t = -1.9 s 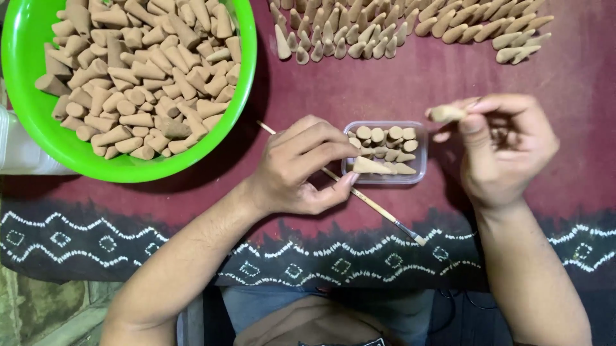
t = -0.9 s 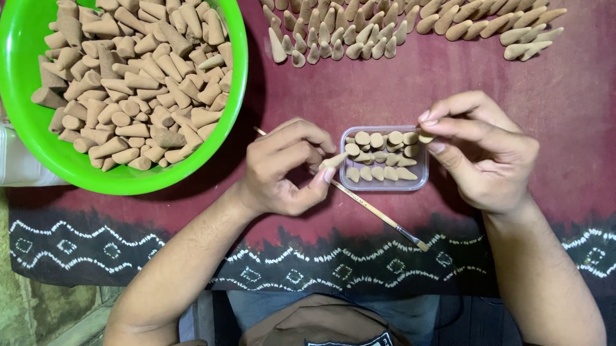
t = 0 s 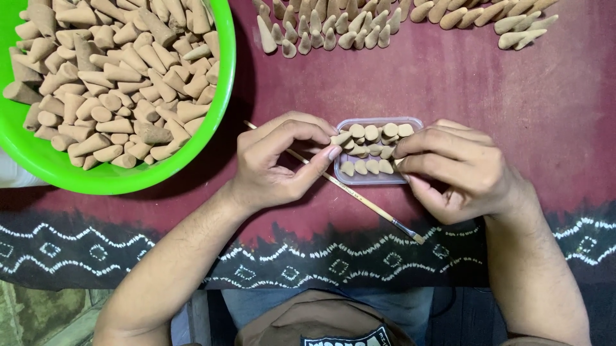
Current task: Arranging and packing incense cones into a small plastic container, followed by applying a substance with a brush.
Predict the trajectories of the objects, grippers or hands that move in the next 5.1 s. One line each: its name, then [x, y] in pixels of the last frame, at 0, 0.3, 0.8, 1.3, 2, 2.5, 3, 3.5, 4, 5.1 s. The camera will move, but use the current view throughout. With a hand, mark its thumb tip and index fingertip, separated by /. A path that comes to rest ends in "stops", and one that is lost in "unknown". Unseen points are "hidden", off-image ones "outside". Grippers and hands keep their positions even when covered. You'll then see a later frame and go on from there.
tan incense cone: [340, 139] [341, 141] [340, 141] [359, 161] [363, 168] hidden hidden hidden hidden hidden
tan incense cone: [399, 162] [398, 165] [397, 168] [392, 169] [400, 157] [398, 153] [384, 170] [381, 168] [379, 169] [376, 172]
left hand: [339, 146]/[328, 140] [341, 148]/[329, 142] [339, 147]/[329, 142] [358, 173]/[348, 162] [370, 193]/[357, 168] [371, 213]/[363, 178] [373, 202]/[362, 168] [378, 194]/[359, 161] [380, 188]/[356, 161] [378, 184]/[352, 162]
right hand: [405, 166]/[403, 168] [405, 165]/[400, 172] [398, 174]/[406, 178] [389, 170]/[396, 161] [389, 161]/[405, 154] [388, 158]/[405, 148] [388, 174]/[387, 176] [388, 172]/[383, 175] [378, 177]/[384, 175] [368, 182]/[382, 175]

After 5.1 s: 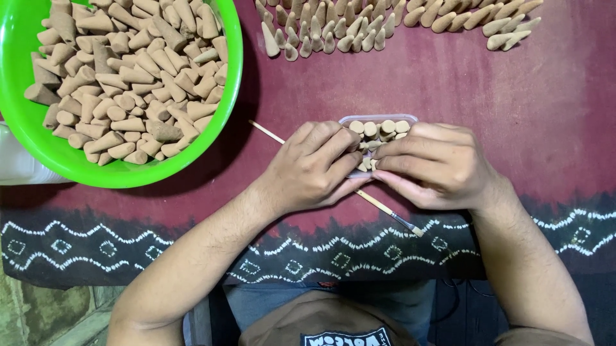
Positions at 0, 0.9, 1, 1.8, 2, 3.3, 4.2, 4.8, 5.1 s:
tan incense cone: [291, 52] [291, 52] [291, 52] [291, 52] [291, 52] [289, 49] [333, 109] [375, 153] [376, 148]
left hand: [377, 176]/[351, 156] [375, 176]/[352, 155] [373, 175]/[353, 154] [376, 171]/[351, 152] [376, 174]/[350, 153] [315, 87]/[301, 52] [338, 119]/[331, 116] [365, 157]/[364, 162] [365, 155]/[364, 148]
right hand: [367, 173]/[380, 166] [382, 167]/[379, 160] [380, 166]/[378, 161] [380, 167]/[381, 161] [379, 165]/[381, 159] [408, 125]/[412, 126] [403, 130]/[406, 129] [385, 155]/[382, 146] [383, 148]/[386, 144]

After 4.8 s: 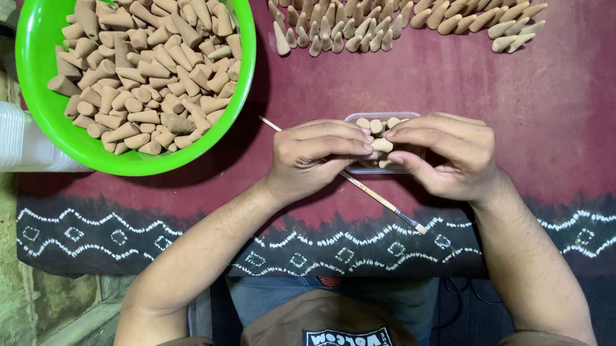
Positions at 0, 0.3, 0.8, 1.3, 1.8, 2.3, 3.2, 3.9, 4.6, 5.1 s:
tan incense cone: [316, 46] [316, 46] [316, 46] [316, 46] [316, 46] [316, 46] [316, 46] [316, 46] [318, 54] [319, 61]
left hand: [372, 149]/[371, 154] [371, 149]/[371, 141] [368, 147]/[363, 141] [366, 144]/[361, 140] [360, 147]/[356, 138] [357, 145]/[356, 138] [361, 143]/[358, 136] [333, 97]/[329, 75] [308, 81]/[320, 59] [318, 74]/[309, 67]
right hand: [391, 148]/[389, 139] [390, 142]/[392, 138] [390, 141]/[402, 139] [385, 147]/[395, 145] [386, 146]/[394, 143] [385, 142]/[392, 141] [378, 146]/[380, 140] [416, 111]/[412, 111] [414, 113]/[413, 113] [409, 111]/[409, 113]

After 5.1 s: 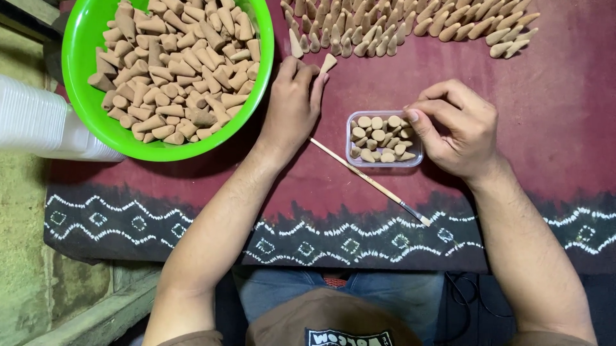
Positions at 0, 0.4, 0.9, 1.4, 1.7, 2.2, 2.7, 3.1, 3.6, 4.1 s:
tan incense cone: [328, 63] [382, 104] [392, 124] [383, 135] [359, 138] [349, 139] [352, 139] [355, 136] [355, 136] hidden
pale tall incense cone: [295, 44] [295, 44] [295, 44] [295, 44] [295, 44] [295, 44] [295, 44] [295, 44] [294, 50] [380, 123]
left hand: [327, 75]/[320, 70] [364, 113]/[363, 101] [371, 127]/[375, 120] [362, 154]/[349, 143] [344, 135]/[344, 131] [343, 124]/[344, 123] [327, 89]/[332, 84] [326, 77]/[308, 49] [321, 81]/[306, 65] [372, 152]/[384, 137]
right hand: [410, 107]/[411, 108] [402, 122]/[411, 106] [393, 134]/[406, 122] [382, 143]/[388, 140] [364, 145]/[365, 139] [352, 150]/[353, 140] [361, 153]/[362, 141] [378, 139]/[382, 133] [390, 135]/[386, 131] [385, 130]/[392, 120]

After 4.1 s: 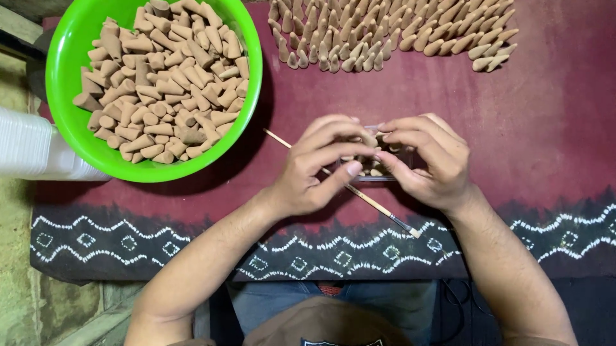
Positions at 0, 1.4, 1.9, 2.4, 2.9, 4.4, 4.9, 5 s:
pale tall incense cone: [369, 140] [362, 168] [354, 170] hidden hidden hidden hidden hidden
pale beige incense cone: [482, 63] [482, 63] [482, 63] [482, 63] [482, 63] [452, 87] [443, 92] [442, 93]
left hand: [362, 169]/[374, 154] [349, 174]/[343, 143] [351, 176]/[344, 143] [350, 176]/[344, 141] [350, 184]/[350, 139] [370, 203]/[352, 164] [378, 190]/[360, 156] [377, 181]/[358, 159]
right hand: [374, 146]/[381, 137] [370, 167]/[367, 162] [357, 176]/[354, 174] [357, 180]/[353, 173] [392, 141]/[387, 139] [461, 89]/[465, 91] [448, 92]/[454, 97] [446, 94]/[452, 97]

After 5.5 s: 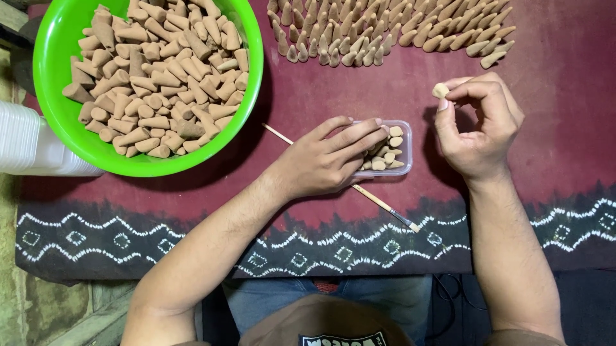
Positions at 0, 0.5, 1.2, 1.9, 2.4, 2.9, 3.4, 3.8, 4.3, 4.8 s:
pale beige incense cone: [440, 91] [437, 98] [415, 115] [403, 132] [416, 111] [405, 119] [373, 144] [362, 148] stops
left hand: [379, 175]/[358, 156] [378, 175]/[363, 154] [370, 180]/[341, 169] [359, 173]/[352, 170] stops
right hand: [446, 93]/[451, 94] [433, 95]/[446, 91] [416, 114]/[425, 109] [399, 125]/[403, 121] [418, 109]/[450, 60] [408, 121]/[426, 95] [376, 153]/[377, 158] [371, 157]/[371, 161] [383, 154]/[374, 168] [373, 163]/[370, 169]

